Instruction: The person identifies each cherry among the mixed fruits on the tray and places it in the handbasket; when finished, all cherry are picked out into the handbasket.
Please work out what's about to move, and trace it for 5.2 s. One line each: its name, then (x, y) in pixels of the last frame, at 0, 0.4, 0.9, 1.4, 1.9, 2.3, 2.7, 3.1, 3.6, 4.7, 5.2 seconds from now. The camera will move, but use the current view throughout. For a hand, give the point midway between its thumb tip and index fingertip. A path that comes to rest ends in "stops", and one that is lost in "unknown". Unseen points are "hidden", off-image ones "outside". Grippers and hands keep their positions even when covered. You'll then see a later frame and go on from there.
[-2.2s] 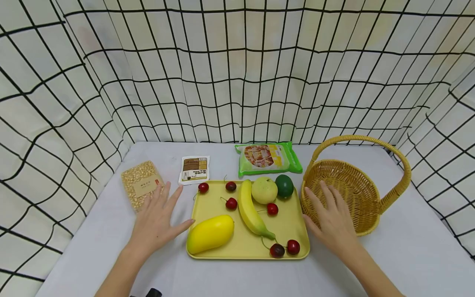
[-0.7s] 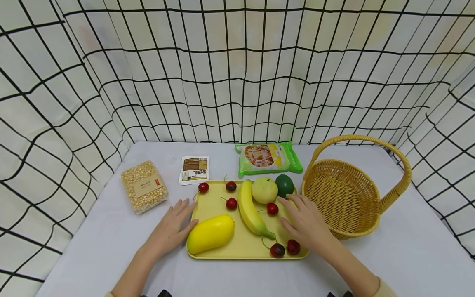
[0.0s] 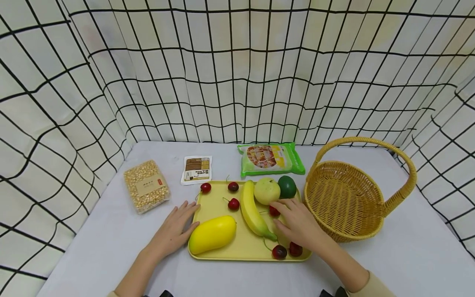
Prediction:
bright red cherry: (274, 211) (274, 212) (274, 216) (274, 218) (277, 216) (285, 211) (298, 204) (308, 199) (279, 211) stops
right hand: (263, 211) (262, 213) (263, 216) (264, 217) (266, 216) (274, 211) (288, 204) (298, 200) (302, 203) (269, 210) (267, 211)

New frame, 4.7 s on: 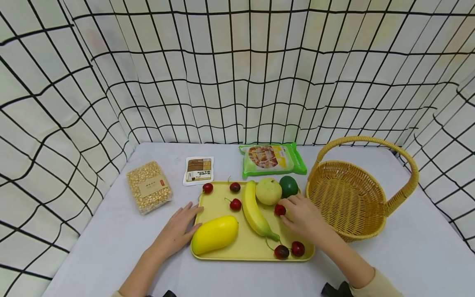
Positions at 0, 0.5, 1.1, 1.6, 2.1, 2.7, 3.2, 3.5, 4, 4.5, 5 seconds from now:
bright red cherry: (280, 210) (279, 212) (281, 216) (286, 209) (300, 199) (315, 194) (320, 194) (318, 198) (316, 200) stops
right hand: (271, 210) (268, 211) (270, 217) (275, 209) (288, 199) (303, 194) (308, 194) (307, 197) (305, 199) (305, 199) (307, 195)

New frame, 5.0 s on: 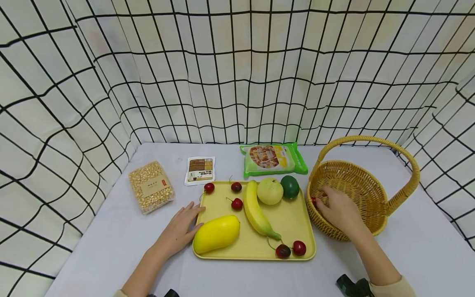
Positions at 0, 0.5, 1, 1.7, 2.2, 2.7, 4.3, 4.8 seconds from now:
red and black cherry: (283, 252) (283, 252) (283, 252) (283, 252) (283, 251) (283, 252) (286, 240) (295, 227)
right hand: (308, 194) (297, 195) (282, 213) (271, 237) (268, 250) (270, 253) (274, 241) (282, 228)

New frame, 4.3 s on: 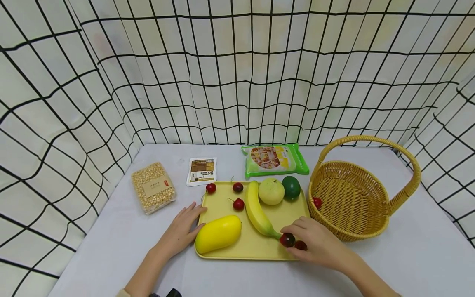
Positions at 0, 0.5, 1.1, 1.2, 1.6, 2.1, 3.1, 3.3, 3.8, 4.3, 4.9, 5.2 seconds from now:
red and black cherry: (287, 240) (296, 226) (309, 211) (311, 209) (318, 201) (324, 194) (323, 192) (323, 192) (323, 193) (320, 193) stops
right hand: (275, 241) (284, 228) (296, 212) (299, 210) (306, 201) (312, 195) stops

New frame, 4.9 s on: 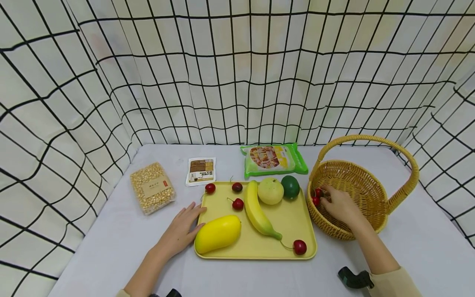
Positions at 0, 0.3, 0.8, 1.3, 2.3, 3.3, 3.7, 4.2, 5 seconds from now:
right hand: (311, 192) (312, 192) (311, 195) (308, 201) (299, 221) (285, 243) stops

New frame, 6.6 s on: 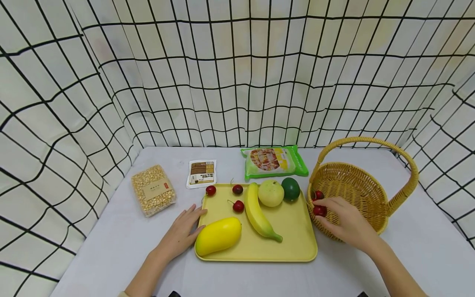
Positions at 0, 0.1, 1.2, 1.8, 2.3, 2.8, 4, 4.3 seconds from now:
right hand: (306, 211) (307, 210) (310, 208) (309, 209) (308, 211) (309, 212) (311, 208) (310, 202)

